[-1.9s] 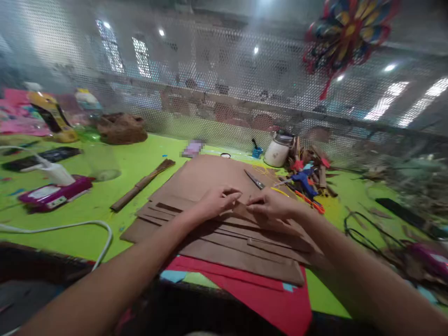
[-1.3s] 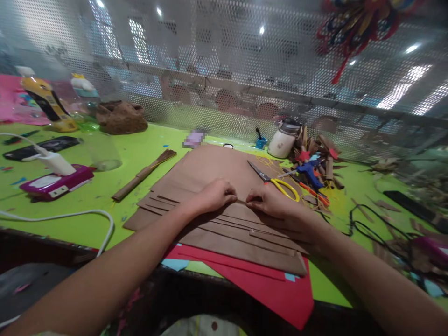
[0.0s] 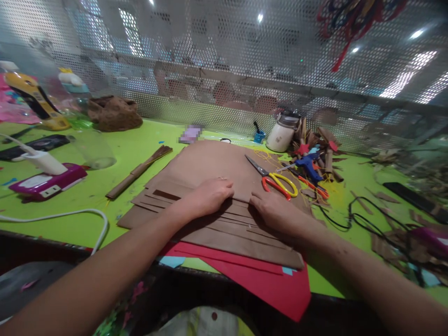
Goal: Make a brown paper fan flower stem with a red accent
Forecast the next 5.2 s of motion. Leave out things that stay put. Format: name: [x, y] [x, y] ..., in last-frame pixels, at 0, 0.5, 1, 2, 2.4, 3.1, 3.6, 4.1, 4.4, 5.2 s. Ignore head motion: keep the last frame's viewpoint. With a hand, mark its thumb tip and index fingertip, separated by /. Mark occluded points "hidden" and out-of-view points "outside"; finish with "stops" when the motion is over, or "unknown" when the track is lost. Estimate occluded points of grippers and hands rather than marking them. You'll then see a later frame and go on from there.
small pleated brown paper piece: [242, 199] [244, 197] [246, 199] [246, 203] [246, 203] [246, 199] [246, 202] [250, 204] [250, 200] [236, 195]
left hand: [227, 197]/[227, 202] [242, 194]/[227, 203] [244, 199]/[232, 207] [243, 202]/[243, 204] [244, 203]/[242, 205] [236, 199]/[235, 203] [236, 202]/[229, 204] [238, 202]/[236, 205] [240, 207]/[243, 211] [232, 193]/[231, 193]
right hand: [254, 208]/[255, 210] [254, 212]/[257, 210] [255, 195]/[251, 194] [251, 205]/[250, 208] [249, 205]/[251, 210] [260, 201]/[259, 204] [259, 203]/[257, 207] [261, 206]/[248, 198] [257, 199]/[251, 199] [247, 197]/[244, 198]

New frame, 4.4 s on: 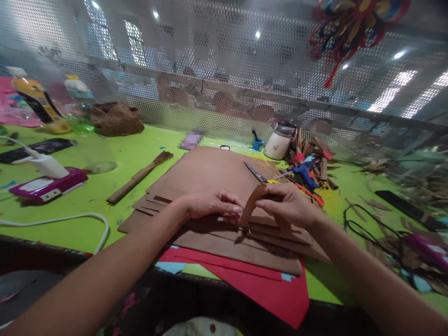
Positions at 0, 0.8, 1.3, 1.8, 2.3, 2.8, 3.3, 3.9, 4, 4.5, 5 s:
small pleated brown paper piece: [251, 205] [236, 200] [239, 204] [240, 204] [241, 205] [240, 206] [243, 202] [244, 201] [245, 202] [245, 204] [244, 206]
left hand: [242, 212]/[244, 217] [233, 199]/[231, 198] [236, 201]/[236, 204] [235, 203]/[232, 207] [234, 204]/[231, 208] [234, 207]/[232, 208] [244, 202]/[229, 210] [244, 203]/[238, 209] stops
right hand: [258, 205]/[252, 204] [247, 203]/[244, 204] [246, 207]/[244, 210] [250, 211]/[252, 212] [256, 215]/[254, 216] [252, 220]/[250, 219] [255, 216]/[258, 212] [250, 199]/[257, 209] [250, 200]/[256, 209] [254, 203]/[249, 206] [252, 206]/[251, 211]

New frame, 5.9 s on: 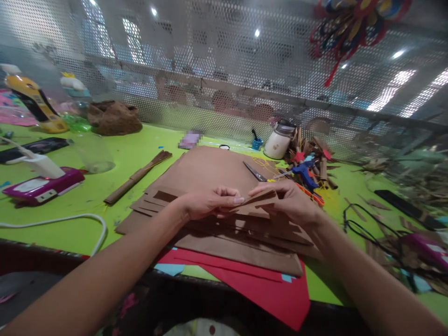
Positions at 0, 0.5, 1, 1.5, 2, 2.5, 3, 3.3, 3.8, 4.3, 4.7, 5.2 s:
small pleated brown paper piece: [252, 201] [253, 196] [250, 199] [237, 206] [241, 208] [241, 209] [243, 205] [243, 204] [245, 209] stops
left hand: [244, 201]/[233, 209] [248, 204]/[251, 214] [250, 196]/[253, 194] [230, 205]/[229, 208] [239, 207]/[237, 207] [241, 208]/[239, 211] [245, 207]/[244, 209] [244, 207]/[242, 209] [241, 206]/[237, 211] stops
right hand: [261, 209]/[251, 197] [260, 196]/[256, 195] [256, 204]/[248, 207] [249, 208]/[244, 209] [250, 210]/[247, 211] [247, 210]/[245, 214] unknown

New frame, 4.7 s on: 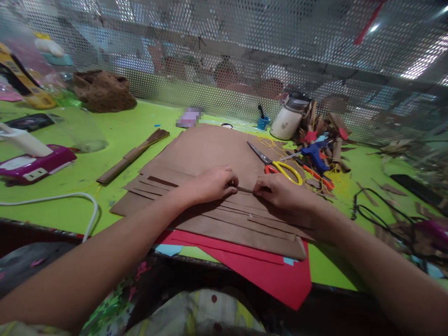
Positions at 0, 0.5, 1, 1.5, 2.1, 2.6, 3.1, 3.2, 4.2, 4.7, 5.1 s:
small pleated brown paper piece: [245, 190] [245, 191] [247, 192] [246, 191] [246, 184] [244, 159] [242, 175] [242, 178] [246, 175] [251, 169] [249, 177]
left hand: [236, 189]/[235, 189] [237, 188]/[235, 193] [234, 190]/[232, 196] [238, 188]/[234, 194] [247, 185]/[240, 197] [239, 163]/[241, 172] [244, 173]/[247, 182] [243, 172]/[249, 183] [251, 177]/[248, 188] stops
right hand: [259, 194]/[255, 197] [260, 195]/[255, 198] [262, 199]/[262, 201] [260, 200]/[262, 201] [260, 185]/[258, 184] [255, 170]/[249, 159] [252, 173]/[249, 171] [254, 173]/[250, 170] [251, 173]/[254, 173] [278, 151]/[271, 164] [256, 168]/[254, 165]

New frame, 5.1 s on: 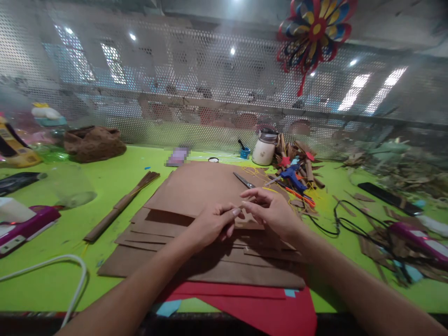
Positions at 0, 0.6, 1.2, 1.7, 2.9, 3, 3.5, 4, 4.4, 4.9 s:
small pleated brown paper piece: [242, 212] [244, 205] [243, 198] [245, 206] [242, 205] stops
left hand: [240, 210]/[242, 222] [242, 210]/[246, 209] [234, 208]/[238, 206] [238, 209]/[243, 217] [232, 206]/[234, 207] [233, 206]/[235, 209] [232, 208]/[234, 209] [231, 207]/[233, 210] [233, 208]/[238, 208] [231, 206]/[230, 210]
right hand: [246, 204]/[244, 200] [259, 195]/[251, 188] [261, 191]/[255, 188] [258, 199]/[251, 189] [255, 199]/[252, 199] [256, 199]/[252, 198] [255, 199]/[251, 200] [256, 198]/[252, 199] [255, 198]/[252, 200] [253, 201]/[251, 202]

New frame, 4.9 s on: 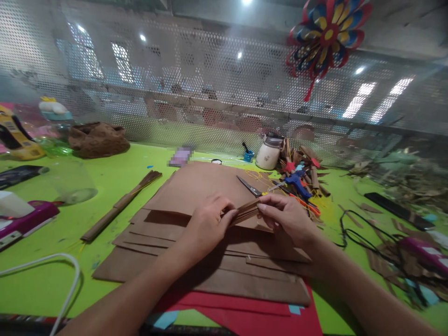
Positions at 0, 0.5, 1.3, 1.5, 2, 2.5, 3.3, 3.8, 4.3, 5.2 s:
small pleated brown paper piece: [245, 211] [239, 211] [244, 215] [245, 216] [245, 215] [244, 215] [245, 220] [242, 225] [230, 217] [226, 213]
left hand: [235, 212]/[234, 216] [233, 205]/[228, 211] [243, 215]/[240, 222] [244, 216]/[242, 223] [245, 218]/[243, 224] [248, 221]/[244, 227] [252, 226]/[254, 229] [250, 228]/[253, 226] [239, 216]/[239, 213] [234, 215]/[233, 211]
right hand: [258, 207]/[256, 208] [258, 211]/[254, 199] [258, 216]/[251, 199] [258, 216]/[251, 199] [258, 217]/[250, 199] [257, 218]/[249, 200] [259, 215]/[252, 196] [262, 204]/[255, 191] [260, 217]/[252, 193] [250, 218]/[245, 202]

